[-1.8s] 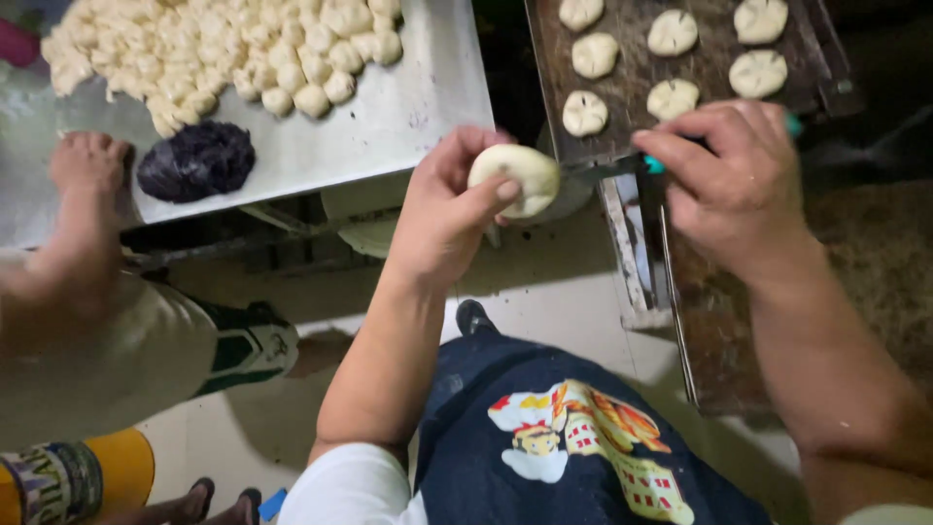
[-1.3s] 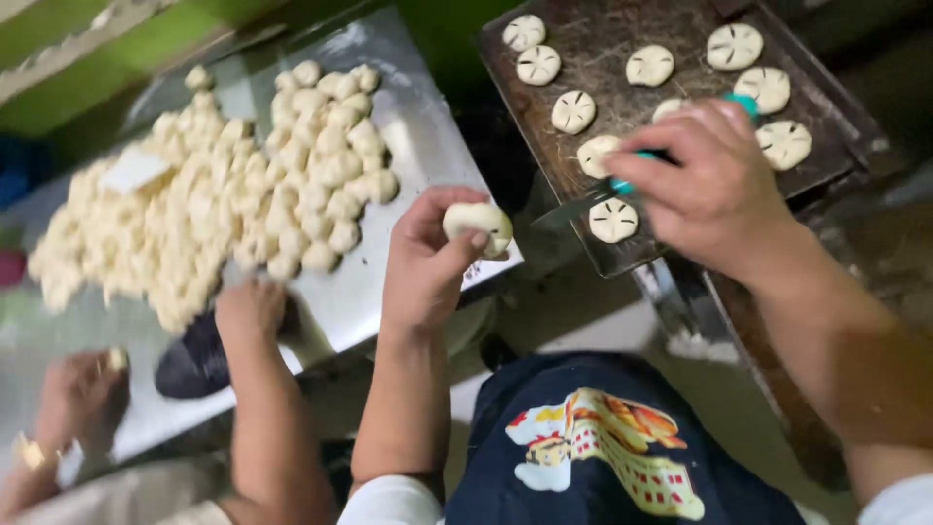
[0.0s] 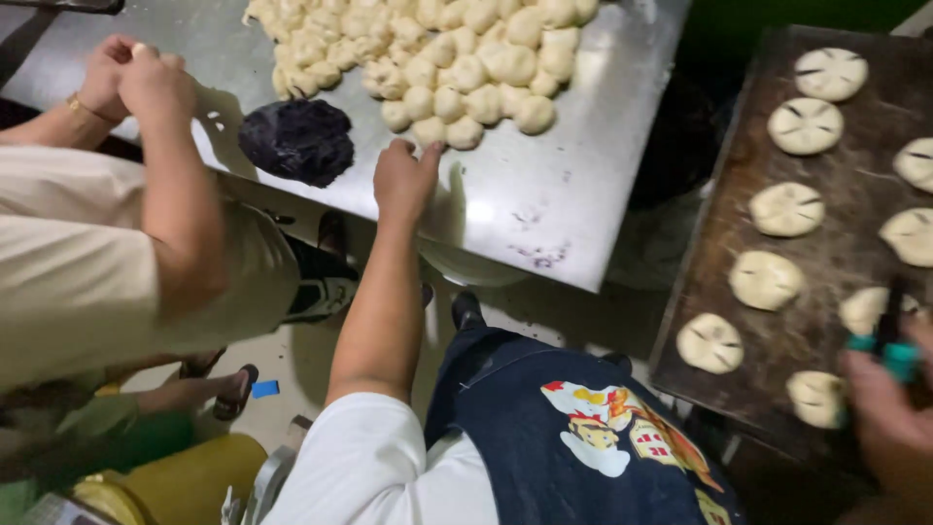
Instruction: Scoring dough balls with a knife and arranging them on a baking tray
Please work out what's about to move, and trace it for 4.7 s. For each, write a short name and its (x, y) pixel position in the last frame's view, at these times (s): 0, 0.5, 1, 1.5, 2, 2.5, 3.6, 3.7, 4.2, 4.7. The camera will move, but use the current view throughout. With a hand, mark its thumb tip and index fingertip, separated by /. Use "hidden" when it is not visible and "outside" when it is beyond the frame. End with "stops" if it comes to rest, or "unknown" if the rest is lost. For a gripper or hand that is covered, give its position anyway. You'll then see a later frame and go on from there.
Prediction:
teal and black utility knife: (885, 350) (591, 197) (576, 167) (579, 152) (579, 152) (579, 152) (606, 228) (579, 275) (539, 331) (622, 396)
dough ball: (429, 133) (420, 138) (441, 216) (486, 206) (491, 217) (477, 226) (520, 237) (509, 230) (470, 252) (515, 336)
left hand: (437, 143)/(411, 149) (419, 145)/(402, 137) (438, 222)/(427, 210) (480, 209)/(474, 193) (457, 237)/(477, 209) (449, 228)/(446, 171) (513, 246)/(504, 223) (499, 241)/(490, 209) (452, 272)/(468, 223) (506, 376)/(512, 305)
right hand: (860, 362)/(898, 318) (596, 175)/(614, 154) (567, 149)/(593, 112) (492, 217)/(487, 194) (530, 233)/(512, 196) (511, 241)/(493, 219) (627, 250)/(600, 210) (610, 296)/(580, 250) (568, 345)/(549, 305) (663, 398)/(611, 361)

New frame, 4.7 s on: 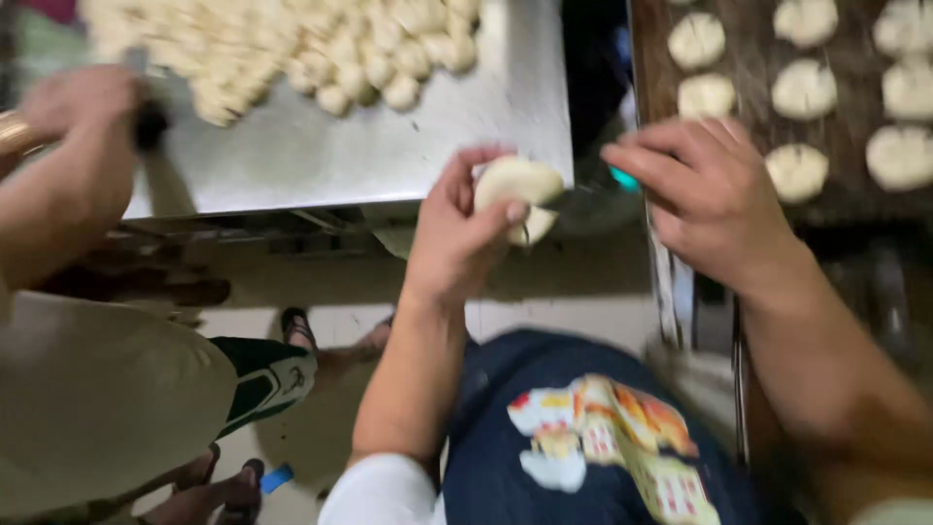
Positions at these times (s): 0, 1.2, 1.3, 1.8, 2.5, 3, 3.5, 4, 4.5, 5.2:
teal and black utility knife: (630, 175) (855, 111) outside outside (606, 123) (506, 96) (499, 84) (499, 84) (499, 84) (507, 84)
dough ball: (518, 195) (677, 35) outside outside stops
dough ball: hidden hidden hidden hidden hidden hidden (445, 170) (435, 170) (425, 164) (417, 155)
left hand: (525, 206)/(506, 156) (676, 34)/outside outside outside (336, 120)/(308, 105) (362, 108)/(354, 97) (436, 171)/(430, 160) (425, 164)/(424, 157) (411, 159)/(405, 139) (415, 155)/(398, 147)
right hand: (663, 174)/(609, 154) (879, 131)/(846, 98) outside/(929, 143) outside (606, 137)/(629, 77) (506, 113)/(518, 77) (464, 176)/(458, 139) (436, 170)/(438, 164) (455, 159)/(446, 154) (494, 93)/(511, 62)

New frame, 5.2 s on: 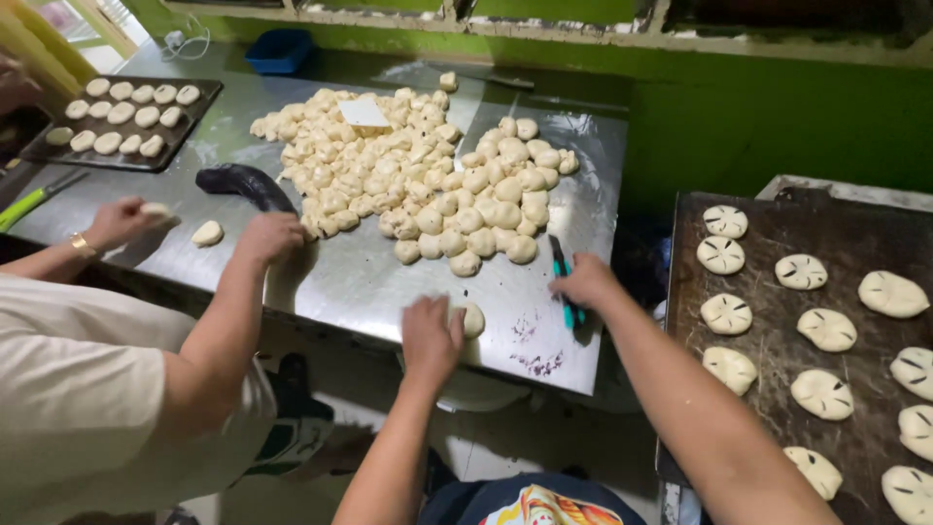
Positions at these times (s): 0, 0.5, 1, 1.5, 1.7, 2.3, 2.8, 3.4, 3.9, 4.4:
teal and black utility knife: (564, 281) (573, 261) (552, 320) (638, 399) (701, 424) (720, 380) outside outside (698, 366) (587, 299)
dough ball: (468, 318) (468, 277) (435, 285) (523, 361) (549, 399) (620, 350) (829, 222) (830, 235) stops
left hand: (467, 320)/(454, 306) (464, 288)/(456, 267) (429, 297)/(433, 273) (520, 376)/(532, 338) (555, 413)/(550, 373) (625, 371)/(632, 322) (819, 227)/(825, 203) (749, 223)/(726, 210) (580, 284)/(574, 270) (429, 232)/(420, 205)
right hand: (551, 283)/(572, 259) (572, 270)/(574, 247) (589, 349)/(561, 302) (670, 392)/(646, 371) (734, 425)/(697, 392) (749, 387)/(722, 358) outside outside (682, 369)/(706, 346) (584, 286)/(602, 270)

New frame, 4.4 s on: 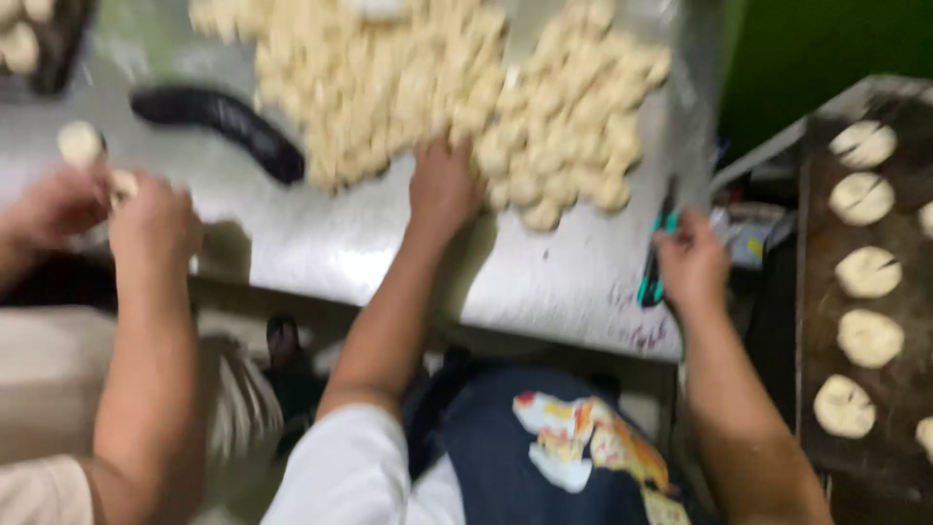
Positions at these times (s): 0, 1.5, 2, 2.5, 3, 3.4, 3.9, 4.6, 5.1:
teal and black utility knife: (660, 245) (665, 237) (665, 237) (665, 237) (671, 197) (674, 247) (847, 403) outside outside
dough ball: hidden (547, 297) (546, 289) (545, 301) (553, 300) (571, 295) (652, 314) outside (804, 383)
left hand: (481, 175)/(466, 138) (536, 299)/(541, 294) (535, 291)/(532, 276) (540, 320)/(534, 300) (549, 307)/(539, 286) (580, 317)/(579, 301) (665, 314)/(630, 279) outside (803, 394)/(810, 330)
right hand: (660, 231)/(681, 212) (555, 296)/(549, 284) (558, 291)/(554, 272) (564, 301)/(551, 294) (641, 239)/(649, 207) (665, 279)/(687, 250) (829, 418)/(844, 378) outside outside

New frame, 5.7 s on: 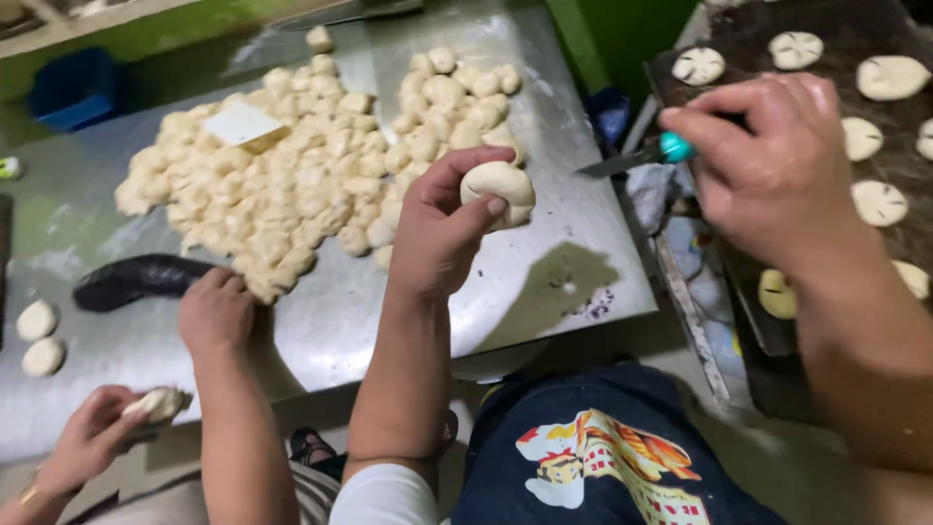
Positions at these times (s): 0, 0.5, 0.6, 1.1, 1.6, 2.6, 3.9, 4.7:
teal and black utility knife: (671, 147) outside outside outside (662, 271) (589, 242) stops
dark baking tray: (824, 160) (824, 160) (824, 160) (824, 160) (824, 160) (833, 161) (474, 19) outside
dough ball: (497, 194) (763, 122) (836, 61) (875, 23) stops
left hand: (506, 205)/(504, 157) (760, 132)/(785, 89) (827, 69)/(842, 29) (725, 132)/(696, 96) (582, 282)/(554, 255) (758, 301)/(751, 248) (459, 302)/(420, 281) (454, 297)/(419, 287)
right hand: (710, 143)/(663, 120) outside outside outside (658, 273)/(652, 223) (849, 327)/(836, 302) (514, 132)/(500, 93) outside

